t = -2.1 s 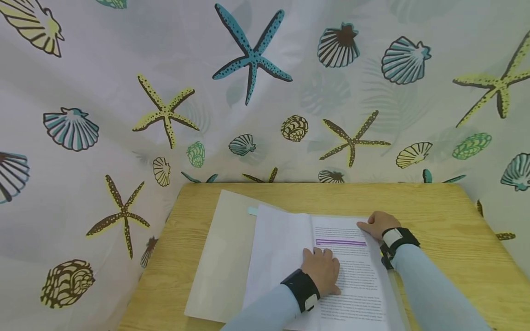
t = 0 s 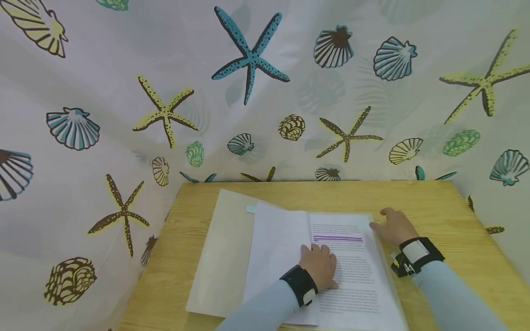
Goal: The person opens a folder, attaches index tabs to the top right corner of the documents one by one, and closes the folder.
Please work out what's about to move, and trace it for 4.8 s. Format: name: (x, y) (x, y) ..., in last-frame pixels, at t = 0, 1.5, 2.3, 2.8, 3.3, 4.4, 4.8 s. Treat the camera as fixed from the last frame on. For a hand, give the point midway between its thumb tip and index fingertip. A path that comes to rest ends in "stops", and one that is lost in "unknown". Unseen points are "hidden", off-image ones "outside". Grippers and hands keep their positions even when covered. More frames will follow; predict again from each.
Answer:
light blue index tab: (365, 222) (368, 216) (369, 210) (361, 203) (352, 194) (254, 209) (254, 209)
page with purple highlight: (349, 269) (350, 269) (350, 266) (345, 262) (338, 258) (282, 261) (282, 261)
left hand: (331, 268) (326, 309) (325, 309) (326, 304) (317, 255) (268, 247) (267, 252)
right hand: (370, 220) (377, 263) (379, 266) unknown

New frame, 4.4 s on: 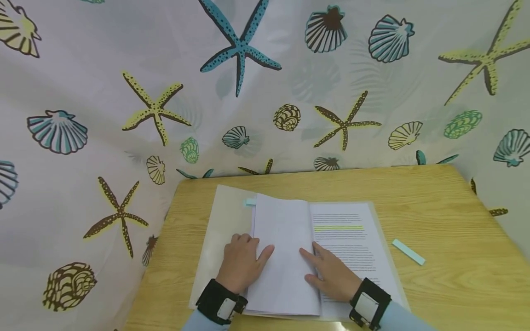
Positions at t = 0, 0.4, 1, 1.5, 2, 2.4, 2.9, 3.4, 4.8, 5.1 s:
pad of light blue index tabs: (409, 252) (409, 252) (409, 252) (409, 252) (409, 252) (410, 253) (406, 250) (344, 267) (325, 256) (327, 254)
left hand: (268, 241) (267, 247) (294, 247) (320, 252) (316, 252) (320, 251) (320, 249) (324, 256) (318, 246) unknown
right hand: (302, 259) (300, 260) (299, 260) (321, 255) (400, 241) (402, 248) (401, 249) (344, 258) (332, 244) (333, 242)

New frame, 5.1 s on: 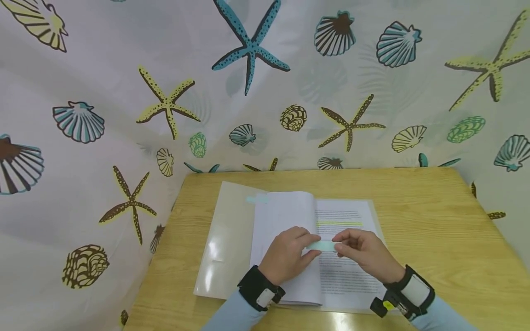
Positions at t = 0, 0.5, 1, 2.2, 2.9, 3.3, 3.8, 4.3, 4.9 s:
pad of light blue index tabs: (324, 246) (325, 244) (329, 244) (338, 239) (338, 239) (338, 238) (362, 234) (395, 239) (394, 250)
light blue index tab: hidden hidden hidden hidden (322, 242) (321, 241) (312, 244) (307, 244) (307, 245)
right hand: (333, 240) (333, 238) (335, 240) (330, 236) (330, 234) (331, 233) (355, 229) (394, 237) (394, 247)

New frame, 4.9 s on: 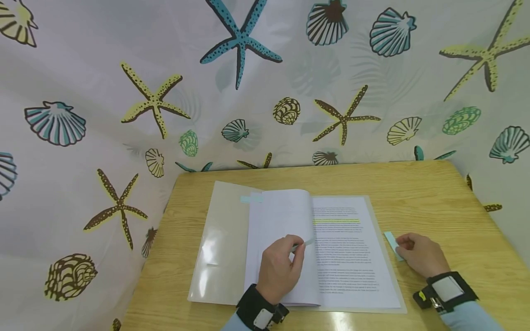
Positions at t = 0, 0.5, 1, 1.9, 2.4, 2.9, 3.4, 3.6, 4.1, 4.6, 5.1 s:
light blue index tab: (305, 244) (318, 243) (333, 243) (332, 243) (343, 255) (360, 217) (361, 201) stops
right hand: (393, 241) (346, 244) unknown

